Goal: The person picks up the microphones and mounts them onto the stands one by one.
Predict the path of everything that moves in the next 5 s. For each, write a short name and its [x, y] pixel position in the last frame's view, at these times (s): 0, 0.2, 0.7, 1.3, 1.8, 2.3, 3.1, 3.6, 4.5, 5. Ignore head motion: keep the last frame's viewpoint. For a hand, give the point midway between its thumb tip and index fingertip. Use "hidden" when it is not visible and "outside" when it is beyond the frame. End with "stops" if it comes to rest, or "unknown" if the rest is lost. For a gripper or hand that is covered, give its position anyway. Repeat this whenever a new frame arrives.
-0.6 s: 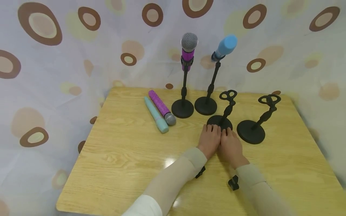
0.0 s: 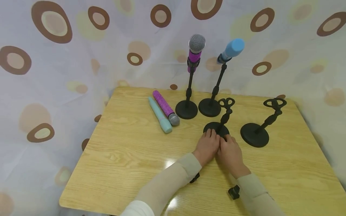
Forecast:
black microphone stand: [222, 122] [221, 124] [219, 124] [211, 129] [203, 132] [203, 132] [197, 133] stops
left hand: [218, 138] [217, 138] [216, 137] [207, 138] [200, 144] [200, 145] [194, 145] [193, 144] [175, 122] [166, 120]
right hand: [221, 141] [222, 140] [222, 135] [213, 140] [204, 144] [201, 145] [196, 146] stops

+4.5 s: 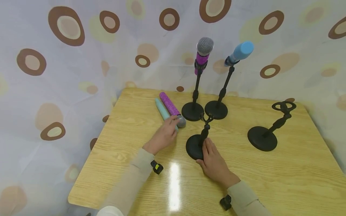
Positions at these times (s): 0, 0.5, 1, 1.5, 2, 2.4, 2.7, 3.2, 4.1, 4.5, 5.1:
mint green microphone: [164, 113] [166, 118] [166, 122] [165, 124] [168, 120] [171, 112] [176, 107] [192, 115] [206, 107] [214, 105] [215, 116]
left hand: [182, 124] [172, 122] [172, 126] [172, 125] [174, 120] [178, 112] [182, 110] [195, 112] [207, 104] [214, 105] [216, 111]

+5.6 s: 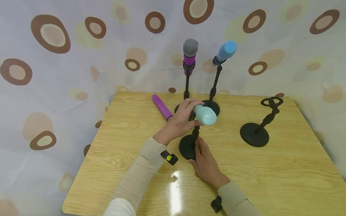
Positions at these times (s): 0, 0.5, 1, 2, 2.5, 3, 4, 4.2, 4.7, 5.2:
left hand: [206, 114] [206, 114] [206, 114] [204, 115] [204, 116] [204, 116] [202, 115] [197, 120] [202, 132] [203, 133]
right hand: [196, 149] [196, 149] [196, 149] [196, 149] [196, 148] [195, 148] [198, 131] [197, 132] [194, 141] [195, 141]

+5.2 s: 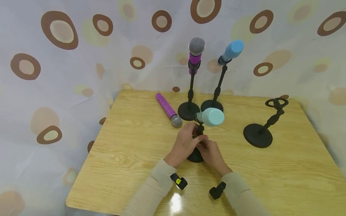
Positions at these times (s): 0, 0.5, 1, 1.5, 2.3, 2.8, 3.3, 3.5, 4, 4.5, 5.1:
mint green microphone: [210, 117] [210, 117] [210, 117] [210, 117] [212, 114] [217, 104] [219, 99] [219, 98] [219, 95] [217, 95] [222, 100]
left hand: [206, 132] [207, 131] [208, 134] [204, 133] [209, 129] [212, 123] [213, 121] [214, 120] [213, 119] [213, 119] [214, 122]
right hand: [199, 140] [198, 139] [198, 140] [198, 139] [199, 140] [198, 140] [197, 140] [197, 140] [197, 139] [203, 133] [194, 136]

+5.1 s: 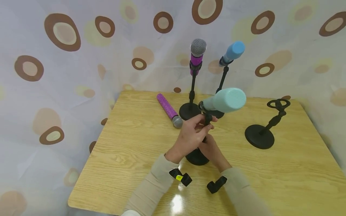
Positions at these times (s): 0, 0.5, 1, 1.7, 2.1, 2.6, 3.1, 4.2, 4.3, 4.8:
left hand: [215, 123] [216, 123] [216, 123] [213, 129] [211, 136] [209, 139] [209, 140] [215, 131] [215, 132] [212, 134]
right hand: [196, 136] [205, 133] [204, 132] [200, 137] [201, 138] [201, 140] [200, 138] [199, 142] stops

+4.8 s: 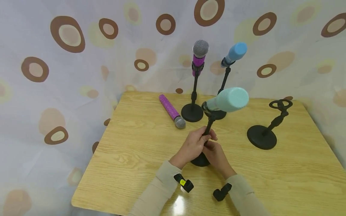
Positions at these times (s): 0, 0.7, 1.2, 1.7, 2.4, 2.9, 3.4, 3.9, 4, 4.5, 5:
mint green microphone: [227, 101] [227, 101] [224, 100] [226, 102] [225, 103] [221, 103] stops
left hand: [214, 134] [224, 105] [222, 103] [227, 106] [229, 104] [225, 102] [224, 101] [223, 105] [221, 106] [202, 139] [201, 154]
right hand: [201, 143] [200, 143] [200, 143] [200, 143] [200, 143] [200, 143] [200, 143] [200, 143] [200, 143] [202, 143] [208, 157]

